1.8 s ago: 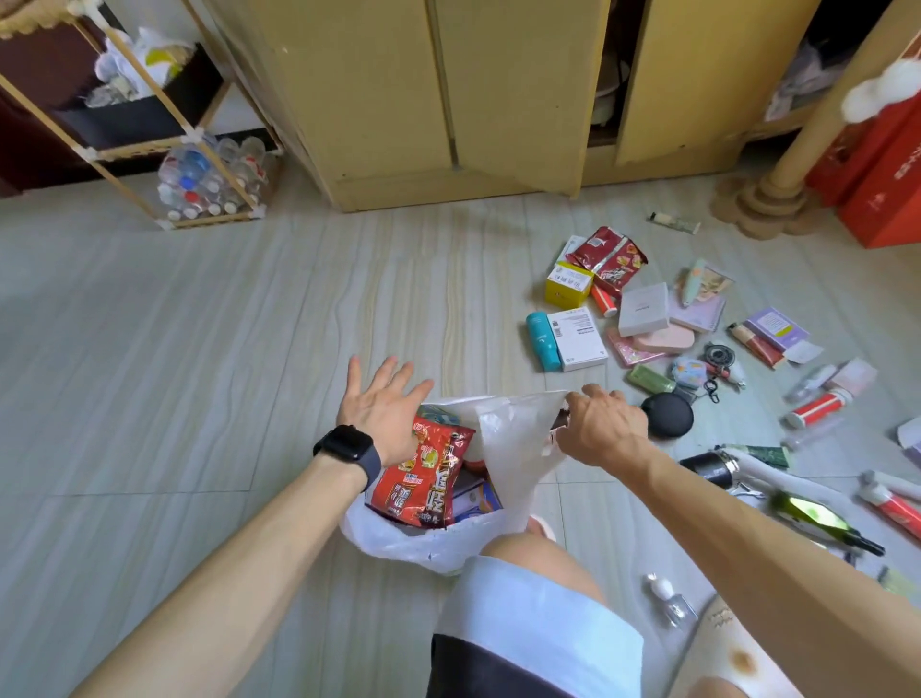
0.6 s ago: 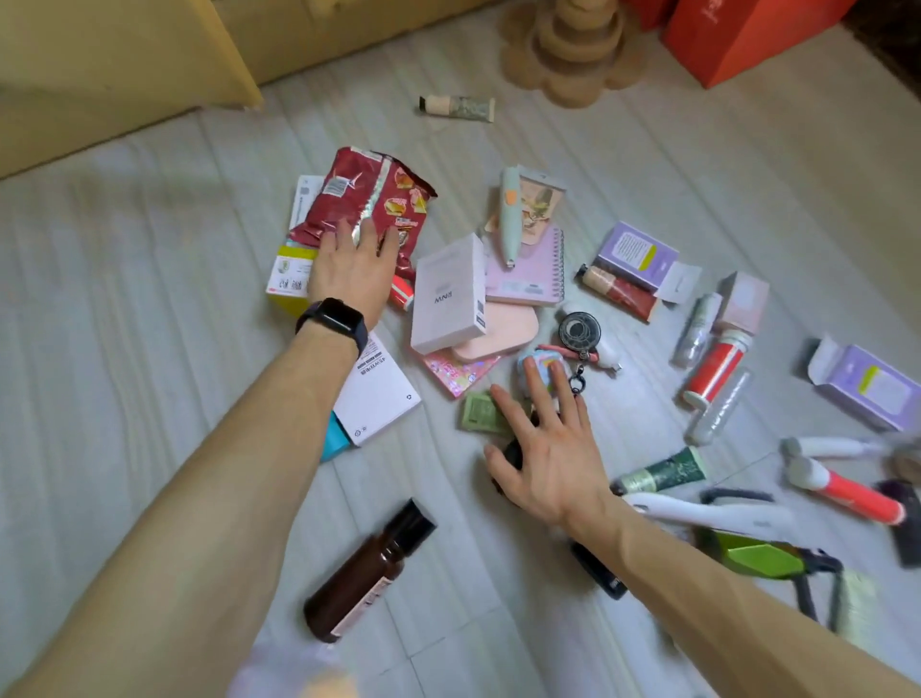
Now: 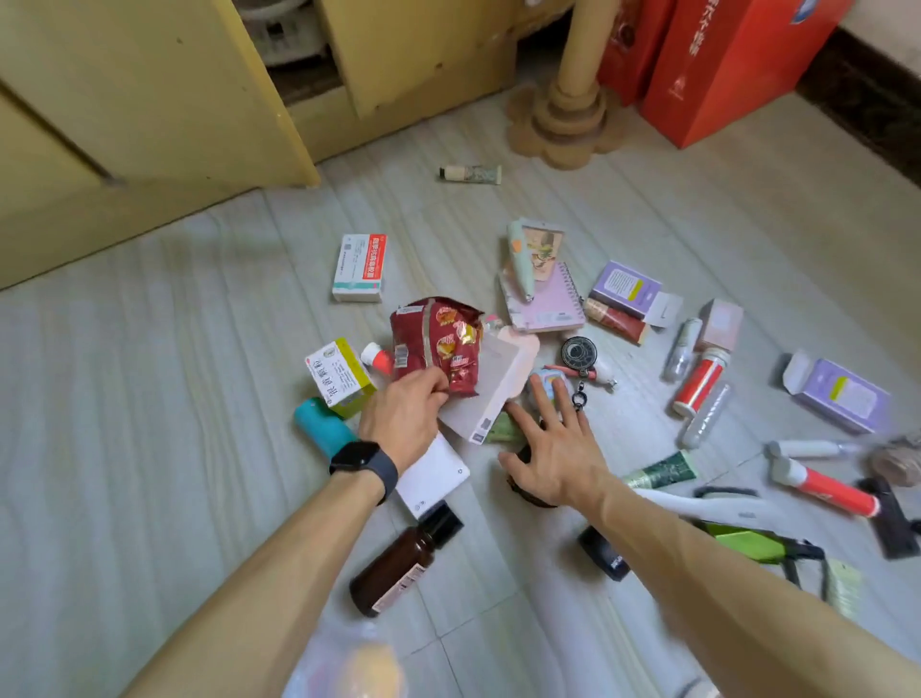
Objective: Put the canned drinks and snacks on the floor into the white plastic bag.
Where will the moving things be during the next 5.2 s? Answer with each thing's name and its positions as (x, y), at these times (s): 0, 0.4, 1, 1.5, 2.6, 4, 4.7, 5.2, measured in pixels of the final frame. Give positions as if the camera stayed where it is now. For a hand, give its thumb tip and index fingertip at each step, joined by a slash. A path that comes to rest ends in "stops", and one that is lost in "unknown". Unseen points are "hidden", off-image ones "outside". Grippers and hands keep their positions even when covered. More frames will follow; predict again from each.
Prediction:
white plastic bag: (343, 666) (343, 666) (343, 666) (290, 672) (268, 695) outside outside outside
dark red snack packet: (437, 343) (522, 536) outside outside outside stops
teal bottle: (324, 426) (244, 486) stops
left hand: (442, 389)/(444, 387) (504, 490)/(504, 490) outside outside outside outside outside outside
right hand: (504, 449)/(510, 395) (571, 448)/(517, 489) outside outside outside/(276, 679) outside/(461, 659) outside outside

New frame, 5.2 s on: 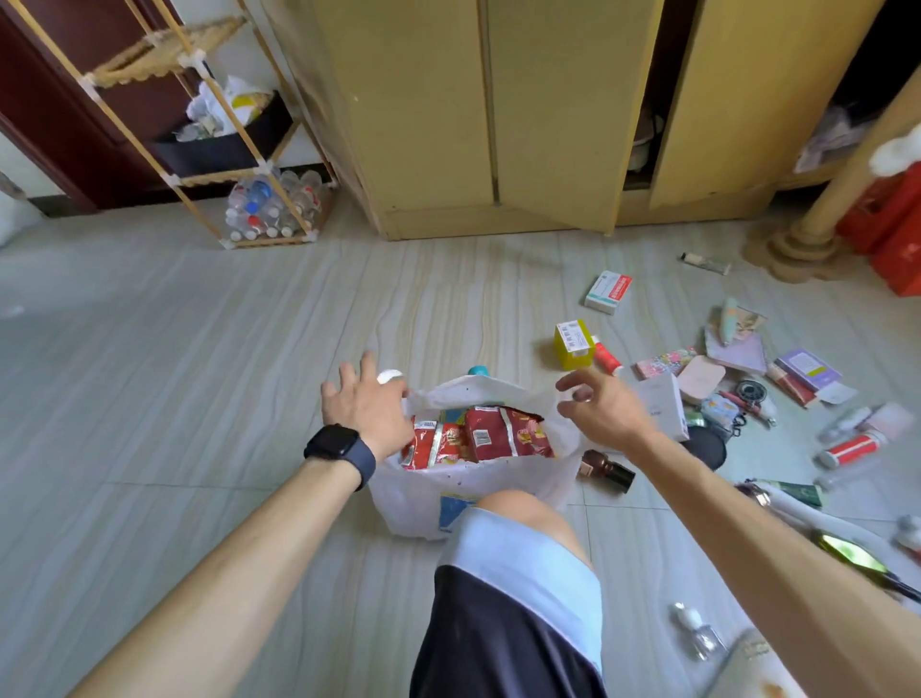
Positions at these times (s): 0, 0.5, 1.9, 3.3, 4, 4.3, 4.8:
white plastic bag: (472, 458) (506, 484) (480, 470) (480, 470) (500, 475) (494, 474) (514, 474)
white box with black label text: (614, 408) (614, 408) (639, 379) (544, 437) (556, 432) (561, 431) (570, 427)
white RNW box: (662, 403) (662, 403) (669, 389) (609, 387) (497, 465) (523, 463) (556, 466)
left hand: (404, 417)/(405, 394) (467, 435)/(474, 420) (622, 394)/(612, 363) (549, 465)/(508, 394) (424, 428)/(457, 397) (457, 424)/(478, 380) (446, 372)/(476, 354)
right hand: (563, 408)/(554, 391) (566, 439)/(567, 417) (674, 414)/(708, 394) (607, 425)/(626, 403) (529, 477)/(514, 435) (526, 482)/(517, 448) (641, 421)/(638, 414)

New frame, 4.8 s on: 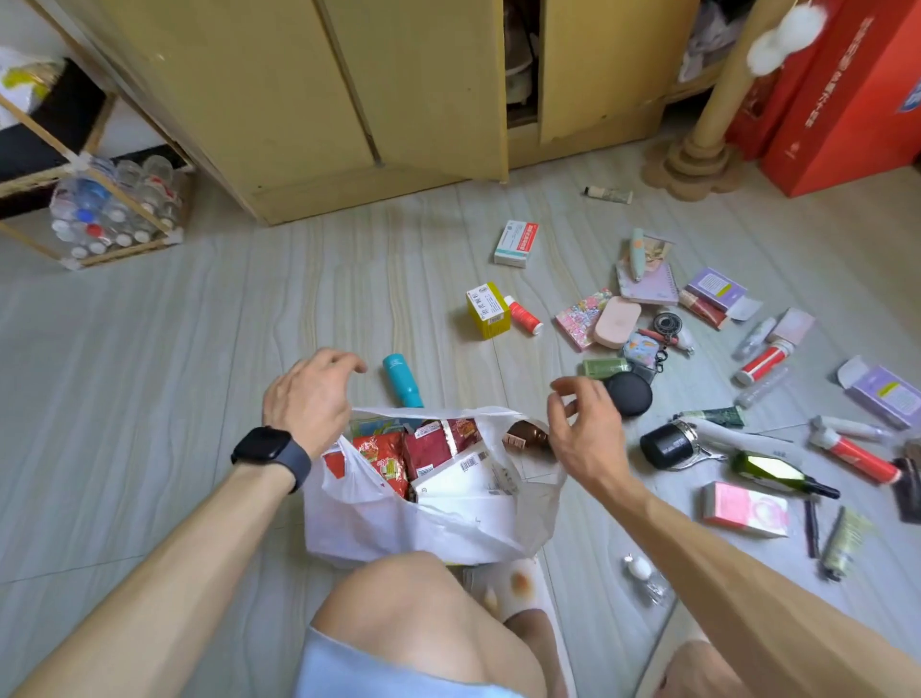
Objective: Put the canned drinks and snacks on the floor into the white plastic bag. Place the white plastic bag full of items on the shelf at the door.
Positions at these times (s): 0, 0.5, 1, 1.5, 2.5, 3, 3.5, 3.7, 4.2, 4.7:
white plastic bag: (429, 489) (437, 482) (422, 486) (395, 503) (414, 489) (385, 487) (475, 402) (496, 390) (477, 342) hidden
brown bottle with black cap: (530, 439) (523, 430) (537, 362) (411, 464) (446, 471) (461, 473) stops
left hand: (325, 394)/(361, 362) (355, 442)/(380, 389) (330, 431)/(325, 452) (318, 409)/(327, 390) (320, 407)/(321, 380) (299, 385)/(310, 393) (455, 298)/(472, 291) (489, 299)/(507, 294) (425, 334)/(449, 330) unknown
right hand: (555, 396)/(551, 388) (548, 465)/(547, 430) (547, 377)/(548, 380) (411, 477)/(407, 453) (539, 424)/(537, 443) (451, 348)/(437, 356) (519, 284)/(501, 283) (529, 306)/(509, 305) (539, 294)/(521, 307) unknown

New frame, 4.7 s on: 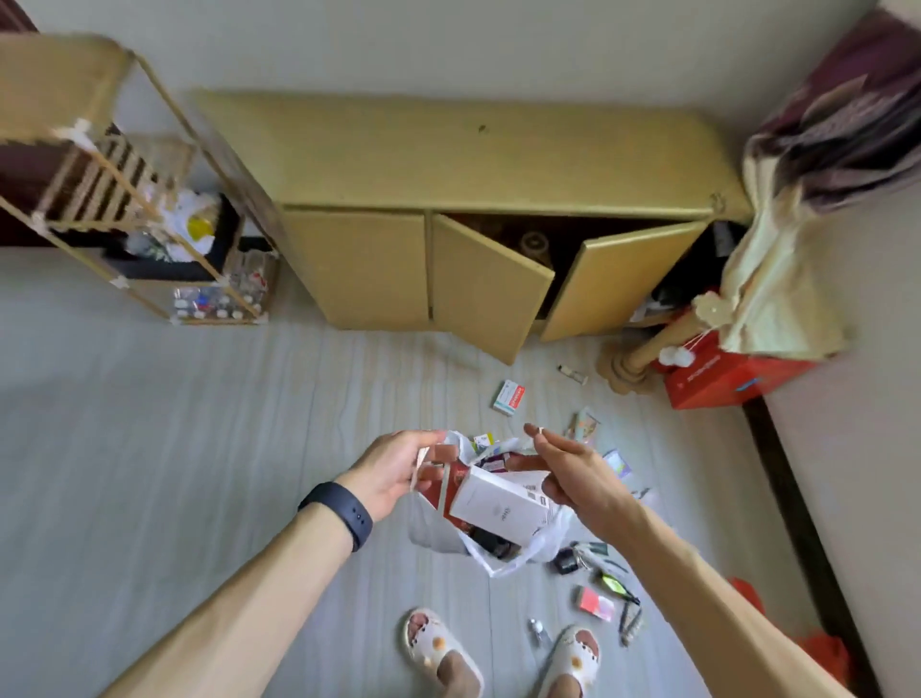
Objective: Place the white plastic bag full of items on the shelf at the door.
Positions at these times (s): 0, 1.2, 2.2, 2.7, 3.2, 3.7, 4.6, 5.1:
white plastic bag: (486, 507) outside outside outside outside outside outside outside
left hand: (447, 436)/(452, 441) outside outside outside outside outside outside outside
right hand: (535, 433)/(520, 427) outside outside outside outside outside outside outside

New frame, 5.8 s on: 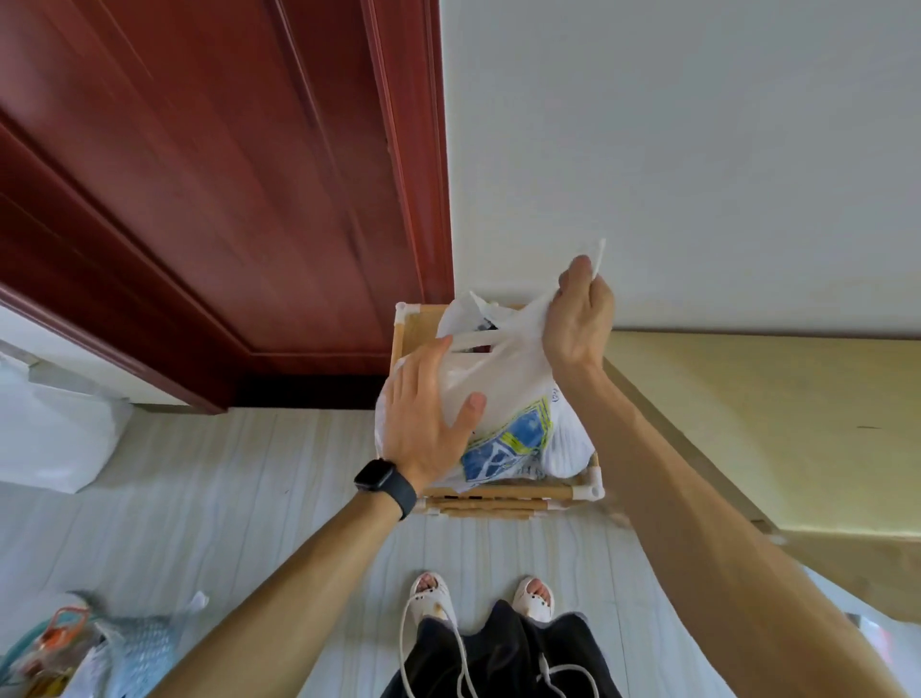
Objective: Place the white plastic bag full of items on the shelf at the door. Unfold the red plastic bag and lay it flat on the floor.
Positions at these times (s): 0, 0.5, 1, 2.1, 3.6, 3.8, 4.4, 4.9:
white plastic bag: (492, 396) (501, 402) (501, 395) (517, 411) (538, 421) (553, 423) (553, 423) hidden
left hand: (483, 388)/(453, 341) (479, 388)/(475, 343) (523, 394)/(520, 342) (520, 382)/(520, 366) (518, 413)/(503, 363) (514, 390)/(495, 339) outside unknown
right hand: (577, 267)/(570, 300) (529, 360)/(564, 323) (522, 388)/(509, 381) (547, 374)/(536, 361) (575, 412)/(587, 366) (601, 417)/(600, 377) outside unknown

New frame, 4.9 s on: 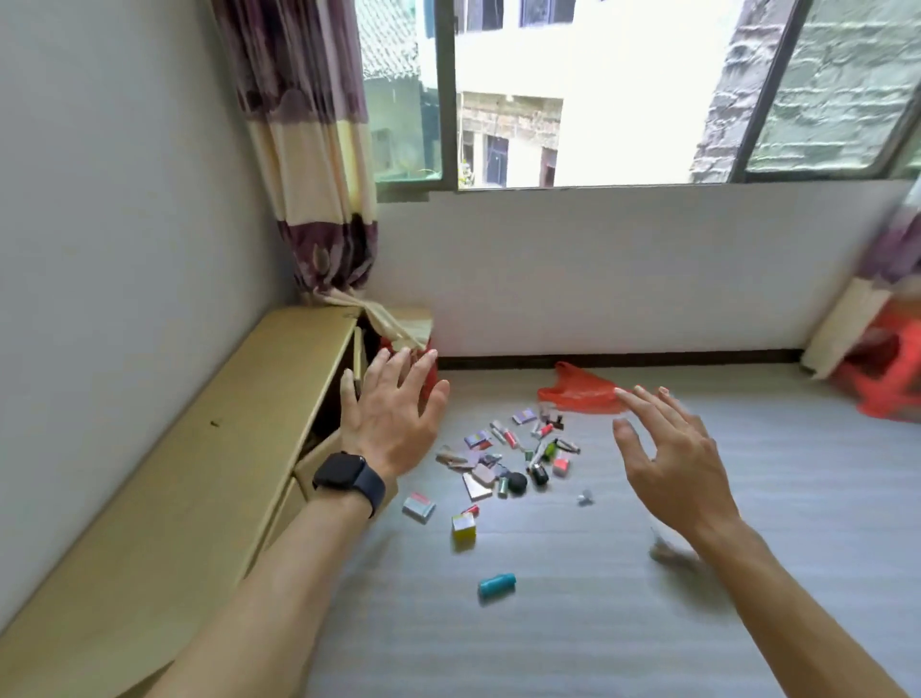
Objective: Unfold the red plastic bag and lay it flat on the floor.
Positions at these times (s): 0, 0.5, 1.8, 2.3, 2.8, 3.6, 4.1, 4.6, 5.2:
red plastic bag: (583, 390) (583, 390) (583, 390) (583, 390) (583, 390) (592, 394) (591, 384) (614, 390) (622, 396)
left hand: (442, 381)/(432, 349) (627, 244)/(617, 217) (605, 212)/(603, 204) (578, 280)/(570, 284) (570, 349)/(561, 352) (569, 385)/(568, 385) (575, 377)/(567, 358) (599, 393)/(598, 379) (624, 396)/(627, 392)
right hand: (623, 422)/(618, 391) (778, 267)/(766, 247) (682, 208)/(677, 203) (632, 254)/(627, 255) (613, 337)/(611, 343) (569, 376)/(573, 380) (625, 371)/(612, 364) (661, 380)/(654, 375) (660, 388)/(651, 384)

